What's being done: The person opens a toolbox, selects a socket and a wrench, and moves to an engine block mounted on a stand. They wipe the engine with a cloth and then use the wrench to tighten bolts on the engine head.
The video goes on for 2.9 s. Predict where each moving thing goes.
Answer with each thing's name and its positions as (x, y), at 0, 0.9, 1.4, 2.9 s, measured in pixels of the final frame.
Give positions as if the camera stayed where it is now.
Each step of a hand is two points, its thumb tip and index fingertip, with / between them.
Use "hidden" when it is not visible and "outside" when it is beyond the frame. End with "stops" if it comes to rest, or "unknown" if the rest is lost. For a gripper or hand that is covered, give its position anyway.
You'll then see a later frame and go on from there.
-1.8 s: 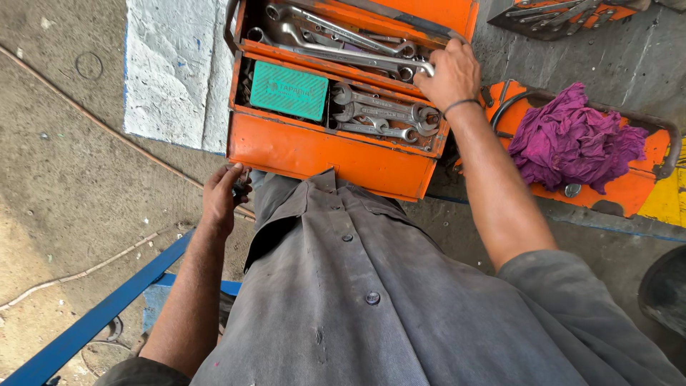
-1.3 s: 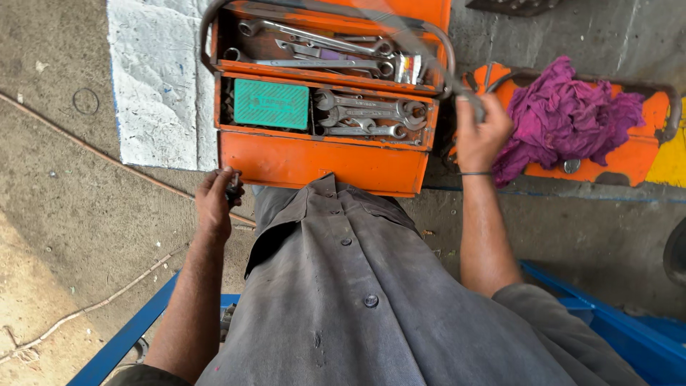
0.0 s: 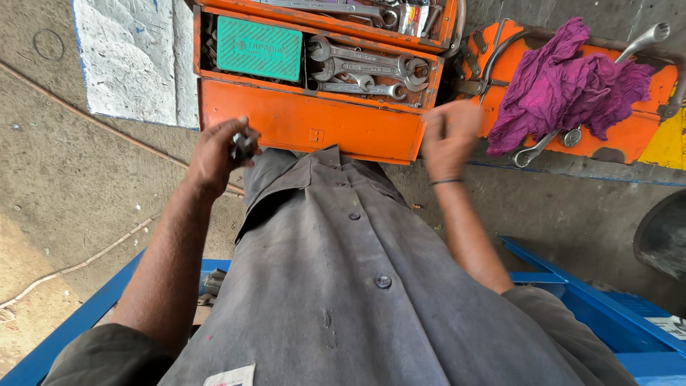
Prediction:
orange metal toolbox: (319, 59) (314, 70) (313, 82) (320, 70)
bunch of keys: (242, 147) (243, 144) (237, 165) (142, 118)
left hand: (242, 121)/(251, 134) (233, 115)/(242, 127) (226, 141)/(237, 152) (154, 121)/(134, 111)
right hand: (430, 113)/(438, 117) (393, 145)/(392, 132) (392, 178)/(390, 163) (353, 154)/(363, 153)

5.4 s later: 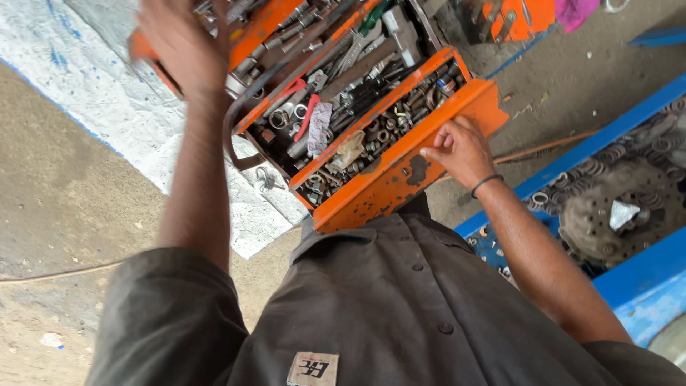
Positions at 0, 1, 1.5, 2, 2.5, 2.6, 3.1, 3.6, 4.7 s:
left hand: (228, 10)/(215, 6) (327, 114)/(313, 113) (358, 148)/(345, 148) (328, 133)/(320, 135) (336, 123)/(330, 125) (339, 125)/(333, 127) (319, 82)/(316, 79) (309, 26)/outside (334, 66)/(326, 58)

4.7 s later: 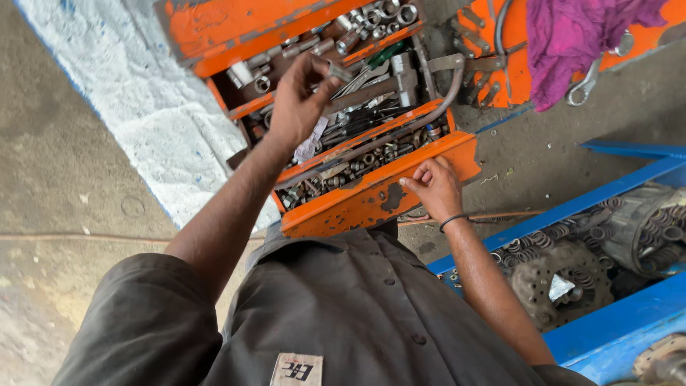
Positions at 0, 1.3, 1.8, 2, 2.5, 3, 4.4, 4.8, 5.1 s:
short steel socket: (262, 84) (262, 84) (285, 71) (294, 65) (286, 77) (258, 86) stops
left hand: (335, 82)/(330, 73) (265, 90)/(260, 90) (278, 71)/(265, 78) (289, 71)/(285, 76) (283, 79)/(276, 75) (318, 69)/(312, 65) (250, 110)/(248, 84) (253, 113)/(253, 89) (248, 102)/(249, 85)

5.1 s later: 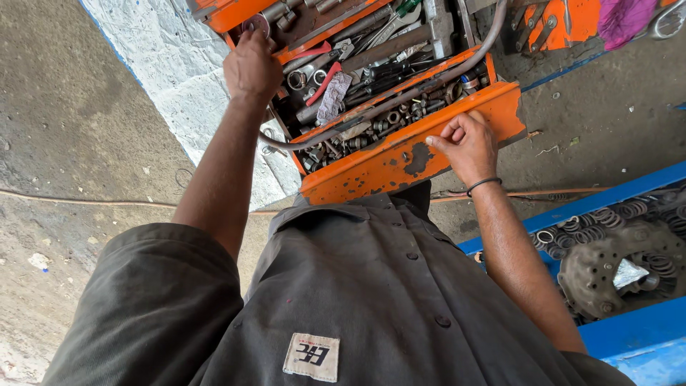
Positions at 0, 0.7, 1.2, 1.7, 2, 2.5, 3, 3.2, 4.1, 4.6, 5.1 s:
left hand: (265, 55)/(265, 37) (326, 15)/outside (310, 62)/(308, 50) (362, 107)/(352, 113) (364, 108)/(360, 116) (366, 110)/(361, 113) (367, 111)/(363, 113) (367, 111)/(363, 115) stops
right hand: (428, 142)/(450, 141) (430, 141)/(451, 140) (436, 136)/(457, 134) (438, 70)/(448, 69) outside (351, 16)/outside outside outside outside outside outside

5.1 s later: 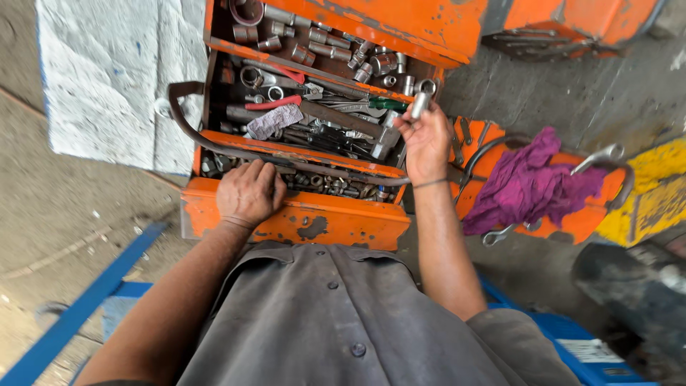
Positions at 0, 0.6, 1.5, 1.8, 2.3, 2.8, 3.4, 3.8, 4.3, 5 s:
orange metal toolbox: (316, 118) (311, 127) (310, 132) (307, 135) (313, 127) (312, 131) (312, 130) (312, 126) (324, 96) (325, 91)
long chrome socket: (420, 104) (385, 197) (350, 287) (365, 278) (375, 269) (375, 272) (376, 273) (389, 251) (389, 208) hidden
left hand: (277, 175)/(268, 179) (226, 198)/(216, 208) (214, 244)/(220, 244) (211, 247)/(219, 246) (215, 240)/(220, 247) (212, 238)/(210, 262) (213, 236)/(212, 258) (211, 209)/(217, 227) (201, 182)/(204, 187) (176, 268)/(183, 269)
right hand: (421, 110)/(420, 101) (335, 187)/(341, 178) (354, 271)/(347, 264) (368, 264)/(363, 255) (372, 256)/(367, 257) (370, 260)/(361, 258) (372, 260)/(364, 258) (386, 235)/(384, 234) (389, 186)/(378, 183) (373, 82)/(372, 65)

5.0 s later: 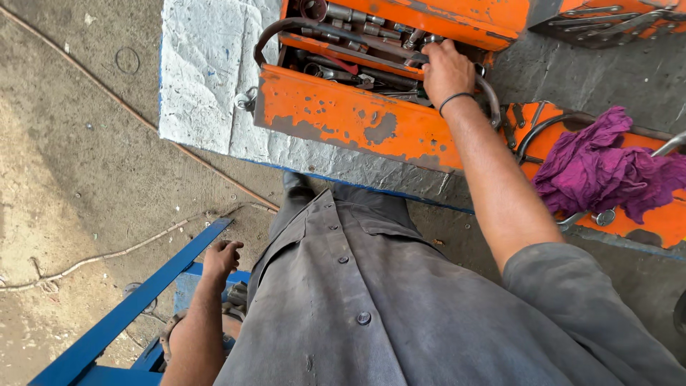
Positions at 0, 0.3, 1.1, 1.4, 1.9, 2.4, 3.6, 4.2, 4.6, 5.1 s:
long chrome socket: hidden hidden (431, 151) (410, 153) (314, 177) (297, 118) (312, 120) (316, 118) stops
left hand: (239, 239)/(244, 241) (247, 221)/(253, 226) (242, 221)/(249, 222) (253, 210)/(255, 212) (308, 146)/(327, 164) (311, 112)/(304, 108) (317, 107)/(310, 100) stops
right hand: (422, 63)/(422, 47) (438, 77)/(441, 62) (420, 146)/(412, 146) (396, 153)/(393, 149) (340, 190)/(330, 163) (421, 125)/(419, 120) (405, 104)/(425, 84) (419, 90)/(418, 89) (423, 90)/(421, 95) (391, 99)/(406, 113)

